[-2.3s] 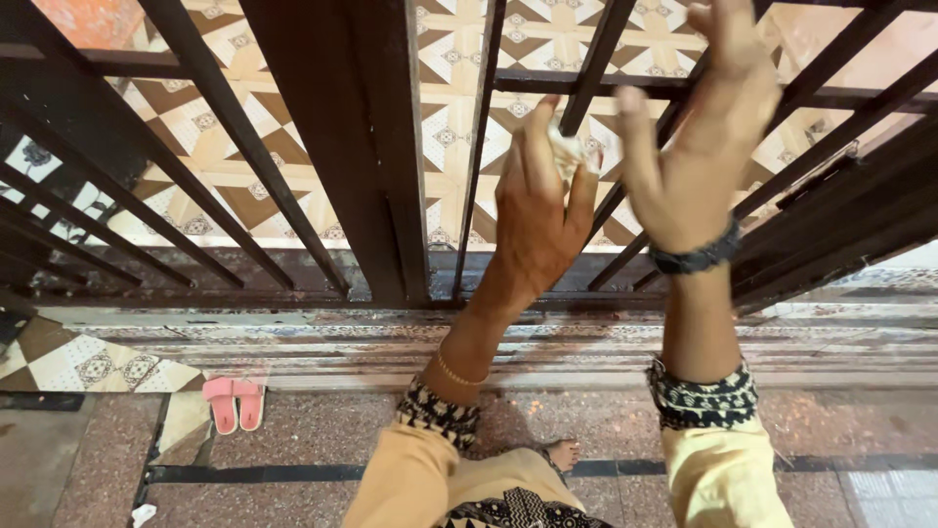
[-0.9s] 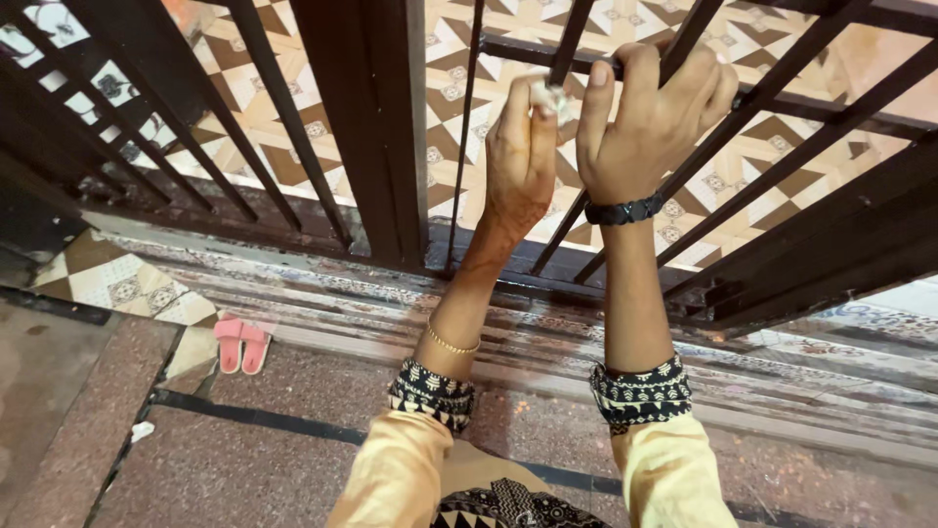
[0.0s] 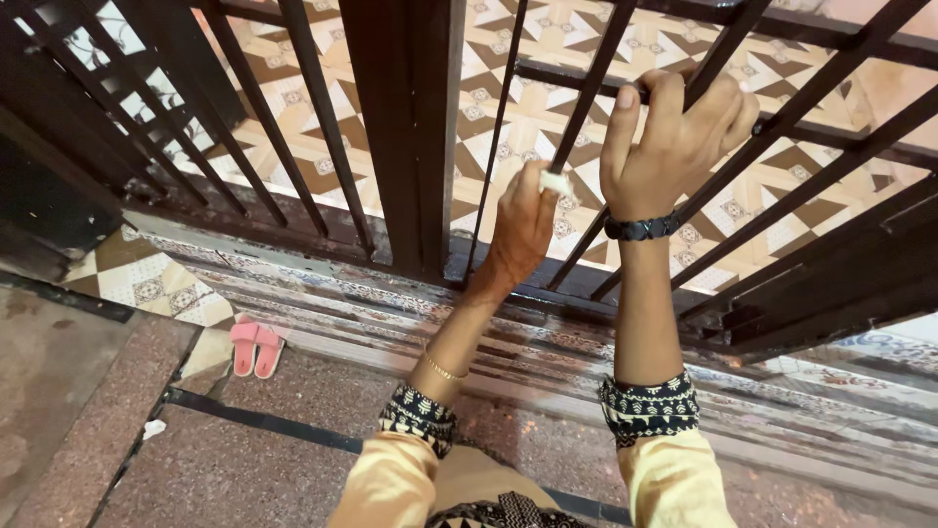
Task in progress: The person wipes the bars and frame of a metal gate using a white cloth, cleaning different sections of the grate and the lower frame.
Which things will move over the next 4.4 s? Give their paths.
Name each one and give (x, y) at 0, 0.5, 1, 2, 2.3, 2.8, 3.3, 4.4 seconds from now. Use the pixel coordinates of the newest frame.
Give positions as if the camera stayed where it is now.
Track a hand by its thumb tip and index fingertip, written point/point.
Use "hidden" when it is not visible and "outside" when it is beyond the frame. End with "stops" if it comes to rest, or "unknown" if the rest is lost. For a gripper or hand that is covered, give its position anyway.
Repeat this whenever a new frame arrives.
white cloth: (555, 183) (564, 174) (578, 145) (522, 266) (513, 255) (540, 101) (524, 99) (500, 205)
left hand: (551, 178)/(560, 175) (557, 170)/(558, 162) (567, 149)/(570, 121) (522, 260)/(518, 252) (512, 254)/(505, 235) (529, 109)/(500, 45) (531, 112)/(524, 67) (496, 203)/(496, 180)
right hand: (634, 92)/(646, 92) (623, 112)/(669, 69) (632, 118)/(671, 66) (630, 109)/(678, 65) (638, 119)/(684, 64) (644, 125)/(698, 62) (652, 130)/(700, 74) (649, 135)/(688, 79)

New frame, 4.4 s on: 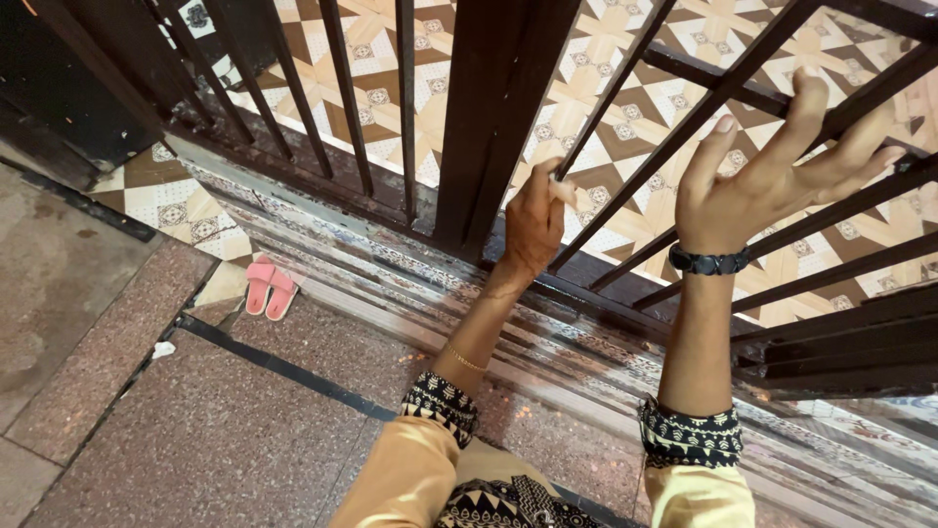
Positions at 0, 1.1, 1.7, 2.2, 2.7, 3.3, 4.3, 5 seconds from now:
white cloth: (561, 189) (532, 219) (541, 241) (600, 188) (693, 107) outside (730, 18) outside
left hand: (557, 186)/(562, 162) (546, 210)/(547, 204) (547, 230)/(541, 187) unknown
right hand: (740, 144)/(802, 90) (740, 133)/(803, 86) (733, 127)/(804, 73) (730, 126)/(809, 76) (723, 121)/(804, 65) outside (694, 82)/(699, 62) outside

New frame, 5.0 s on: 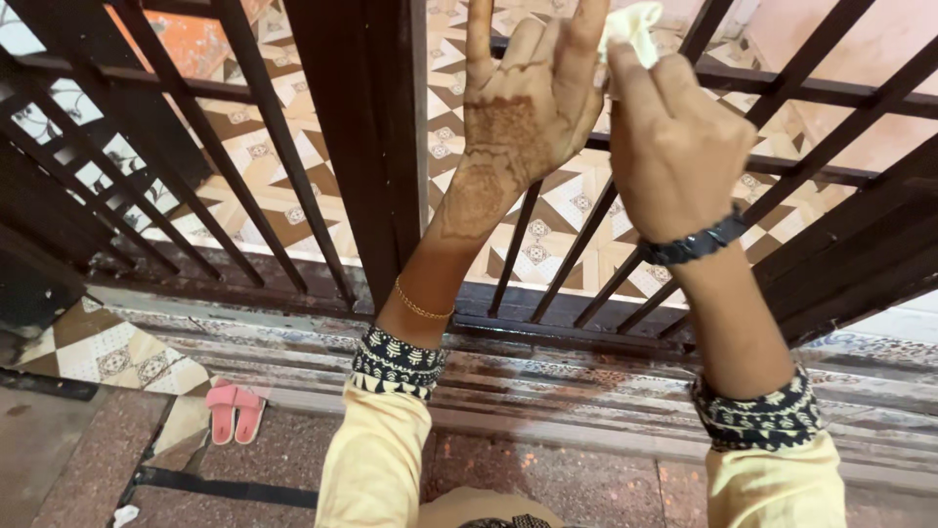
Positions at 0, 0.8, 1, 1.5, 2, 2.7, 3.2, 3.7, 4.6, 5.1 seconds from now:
white cloth: (629, 32) (643, 60) (600, 124) (602, 121) (725, 47) (719, 57) (688, 143) (706, 155) (823, 88) (755, 159)
left hand: (598, 55)/outside (576, 54)/outside (584, 61)/outside (606, 65)/(615, 6) (597, 65)/(595, 28) (591, 69)/(595, 33) (584, 71)/(597, 20) (590, 74)/(593, 34) (618, 92)/(587, 42) (625, 95)/(590, 37)
right hand: (636, 69)/(626, 48) (624, 102)/(624, 90) (572, 160)/(574, 159) (583, 162)/(583, 153) (706, 92)/(708, 51) (712, 94)/(705, 62) (675, 159)/(681, 132) (727, 174)/(720, 145) (830, 117)/(816, 81) (759, 188)/(755, 153)

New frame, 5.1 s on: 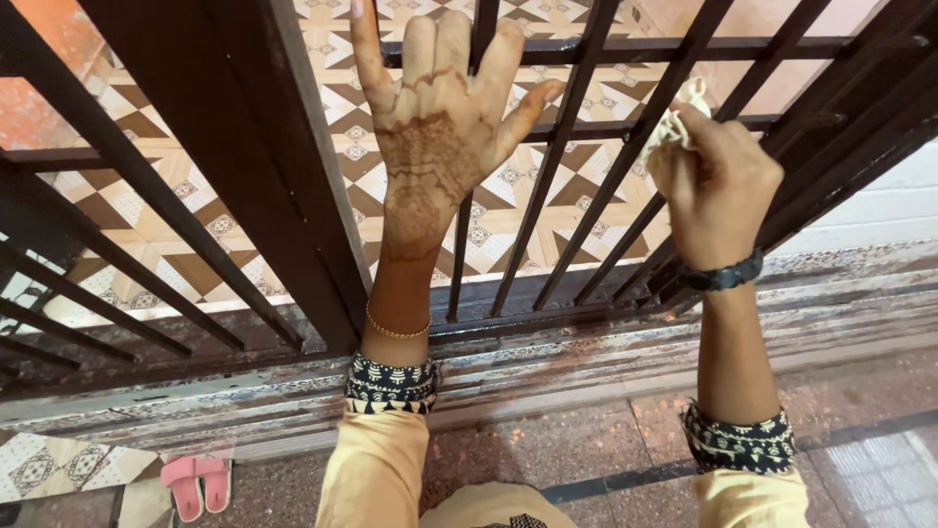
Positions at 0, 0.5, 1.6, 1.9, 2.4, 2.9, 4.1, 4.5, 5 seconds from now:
white cloth: (677, 120) (697, 149) (803, 78) (781, 116) (719, 150) (891, 74) (842, 136) (868, 92) (907, 75)
left hand: (547, 82)/(500, 25) (517, 69)/(493, 30) (498, 67)/(488, 40) (495, 65)/(487, 41) (494, 67)/(485, 39) (486, 77)/(482, 31) (487, 78)/(480, 39) (491, 70)/(488, 37) (491, 78)/(488, 30)
right hand: (686, 147)/(676, 115) (738, 165)/(729, 132) (818, 58)/(816, 42) (787, 90)/(797, 77) (740, 131)/(743, 114) (916, 62)/(933, 37) (868, 129)/(872, 109) (845, 89)/(849, 89) (866, 62)/(876, 65)

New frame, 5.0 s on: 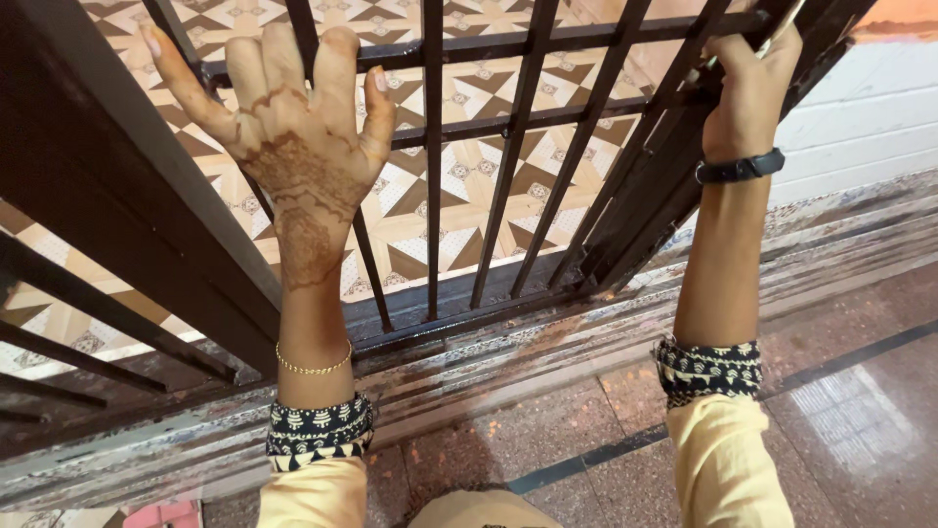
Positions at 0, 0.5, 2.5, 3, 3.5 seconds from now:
white cloth: (755, 44) (730, 60) (678, 140) (635, 191) (689, 135)
right hand: (719, 36)/(728, 38) (692, 58)/(697, 54) (645, 146)/(669, 138) (619, 201)/(634, 180) (677, 158)/(710, 97)

